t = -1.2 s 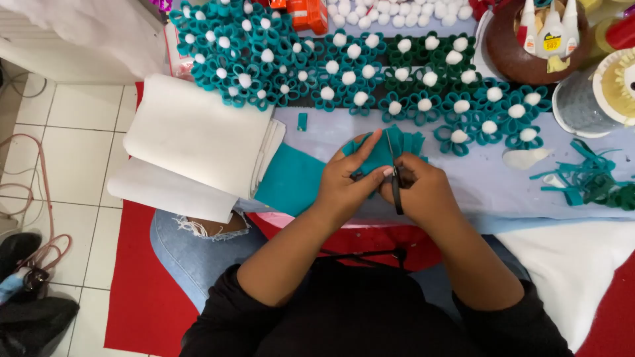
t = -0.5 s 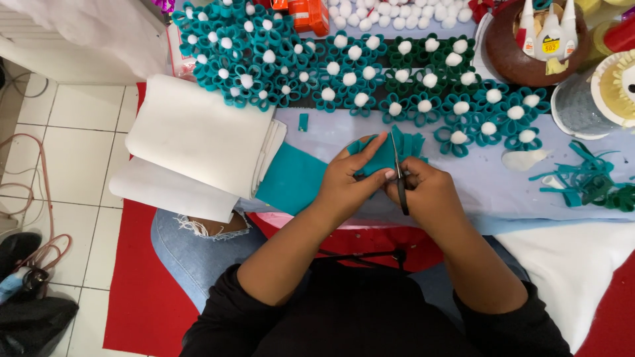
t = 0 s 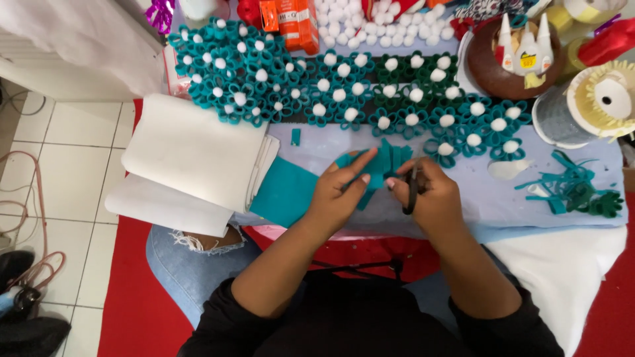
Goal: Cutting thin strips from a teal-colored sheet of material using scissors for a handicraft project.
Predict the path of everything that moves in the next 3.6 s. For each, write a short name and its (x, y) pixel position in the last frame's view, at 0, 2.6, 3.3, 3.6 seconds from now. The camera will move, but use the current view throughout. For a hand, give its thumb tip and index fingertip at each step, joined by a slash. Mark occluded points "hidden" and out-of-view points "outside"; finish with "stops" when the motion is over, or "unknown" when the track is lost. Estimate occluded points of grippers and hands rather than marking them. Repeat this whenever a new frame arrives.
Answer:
black-handled scissors: (413, 182) (397, 183) stops
right hand: (389, 180)/(399, 173) (384, 184)/(389, 173) stops

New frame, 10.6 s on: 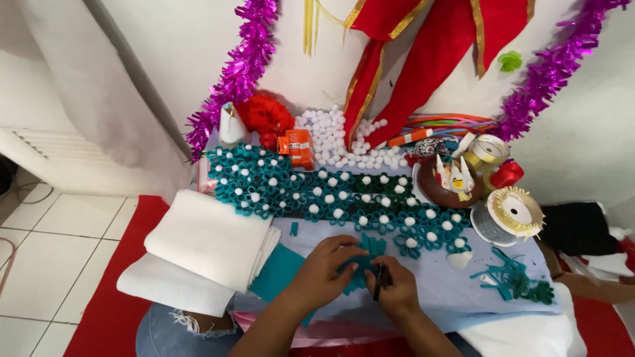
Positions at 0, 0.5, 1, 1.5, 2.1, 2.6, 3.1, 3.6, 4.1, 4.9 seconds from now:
black-handled scissors: (379, 278) (400, 244) (407, 245) (407, 243) (373, 257) stops
small teal felt piece: (357, 268) (369, 241) (366, 249) (366, 248) (341, 218) (352, 224) stops
left hand: (356, 266)/(367, 253) (365, 247)/(370, 226) (365, 244)/(367, 237) (364, 244)/(372, 217) (342, 221)/(343, 201) (355, 232)/(347, 201) stops
right hand: (368, 273)/(373, 264) (380, 242)/(388, 233) (383, 246)/(393, 238) (383, 245)/(393, 237) (354, 265)/(364, 258) stops

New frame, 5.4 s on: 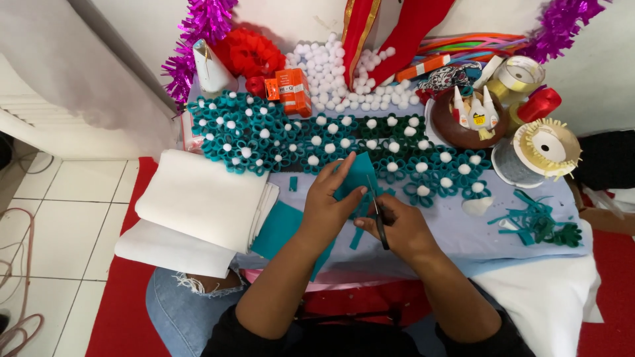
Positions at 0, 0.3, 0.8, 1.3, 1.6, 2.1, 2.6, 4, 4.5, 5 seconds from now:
black-handled scissors: (378, 213) (377, 212) (377, 211) (380, 209) (380, 208) (384, 205) (379, 221) (380, 231) (381, 233) (381, 236)
small teal felt piece: (360, 178) (359, 178) (359, 179) (364, 183) (366, 184) (371, 188) (365, 202) (346, 215) (351, 216) (356, 217)
left hand: (361, 189)/(349, 152) (361, 189)/(350, 152) (364, 191)/(352, 154) (369, 197)/(360, 158) (372, 199)/(363, 161) (376, 203)/(369, 164) (367, 217)/(362, 181) (344, 214)/(355, 197) (342, 216)/(354, 199) (346, 219)/(358, 201)
right hand: (359, 219)/(369, 217) (359, 218)/(370, 217) (357, 217)/(369, 217) (366, 217)/(373, 214) (369, 219)/(376, 211) (373, 216)/(380, 210) (368, 232)/(376, 224) (363, 243)/(368, 238) (363, 247)/(366, 232) (366, 239)/(373, 232)

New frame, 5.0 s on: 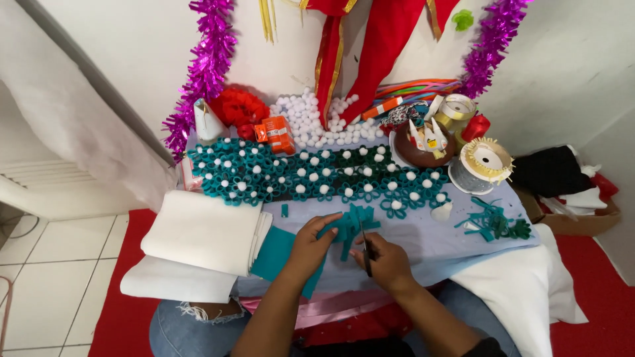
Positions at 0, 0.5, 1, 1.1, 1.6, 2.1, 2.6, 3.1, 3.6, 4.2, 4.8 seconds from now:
black-handled scissors: (365, 246) (365, 246) (369, 244) (370, 242) (367, 246) (355, 254) (352, 248) (353, 247) (353, 246) (348, 235) (352, 234)
small teal felt piece: (341, 228) (342, 228) (343, 227) (338, 229) (327, 214) (330, 219) (333, 219) (335, 219) stops
left hand: (333, 231)/(341, 215) (338, 229)/(344, 216) (337, 233)/(344, 216) (337, 236)/(344, 216) (329, 220)/(333, 210) (337, 224)/(334, 208) (339, 228)/(334, 206) (339, 227)/(332, 204) (339, 228)/(332, 203) (339, 232)/(331, 206) (342, 234)/(336, 207)
right hand: (353, 249)/(358, 244) (352, 254)/(360, 244) (355, 245)/(360, 241) (355, 245)/(360, 240) (352, 252)/(357, 249) (338, 264)/(352, 261) (333, 253)/(346, 258) (336, 253)/(348, 257) (338, 253)/(347, 255) (328, 239)/(345, 245) (334, 240)/(350, 244)

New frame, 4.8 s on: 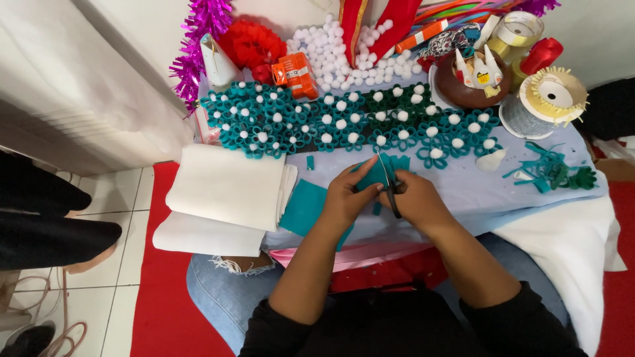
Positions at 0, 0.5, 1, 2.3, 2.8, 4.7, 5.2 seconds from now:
black-handled scissors: (390, 186) (402, 199) (392, 205) (394, 210) (396, 206) hidden (380, 272)
left hand: (378, 186)/(372, 157) (372, 179)/(369, 155) (375, 182)/(365, 153) (379, 175)/(376, 155) (377, 175)/(374, 157) (374, 179)/(380, 169) (365, 178)/(371, 171)
right hand: (370, 194)/(387, 197) (390, 213)/(400, 206) (373, 214)/(384, 212) (379, 213)/(385, 215) (379, 211)/(386, 213) (368, 295)/(368, 286) (376, 288)/(372, 272)

